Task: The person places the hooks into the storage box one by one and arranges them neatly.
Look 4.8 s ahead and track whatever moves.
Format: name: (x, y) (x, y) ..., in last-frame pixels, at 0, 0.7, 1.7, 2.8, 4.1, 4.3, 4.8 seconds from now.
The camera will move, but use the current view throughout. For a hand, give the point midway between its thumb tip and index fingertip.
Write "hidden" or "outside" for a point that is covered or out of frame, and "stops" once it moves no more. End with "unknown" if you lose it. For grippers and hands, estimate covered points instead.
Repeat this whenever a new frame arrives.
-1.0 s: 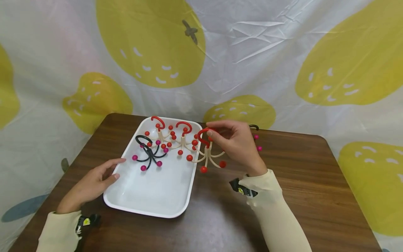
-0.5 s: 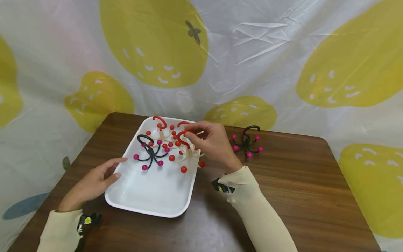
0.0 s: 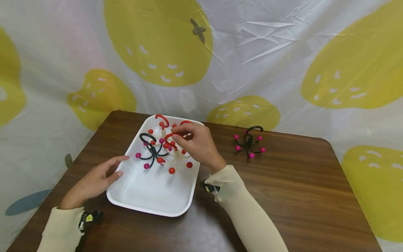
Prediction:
right hand: (176, 134) (176, 140) (187, 138) (224, 126) (255, 126) stops

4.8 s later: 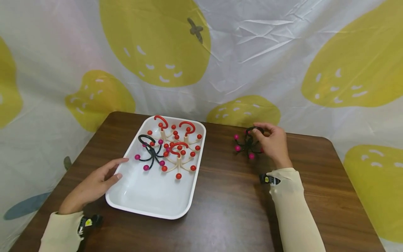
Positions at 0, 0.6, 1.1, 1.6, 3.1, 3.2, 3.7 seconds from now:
black multi-prong hook with pink balls: (249, 143) (250, 143) (246, 143) (239, 145) (200, 166) (195, 168) (179, 177)
right hand: (253, 127) (253, 125) (250, 124) (244, 125) (203, 144) (198, 146) (178, 154)

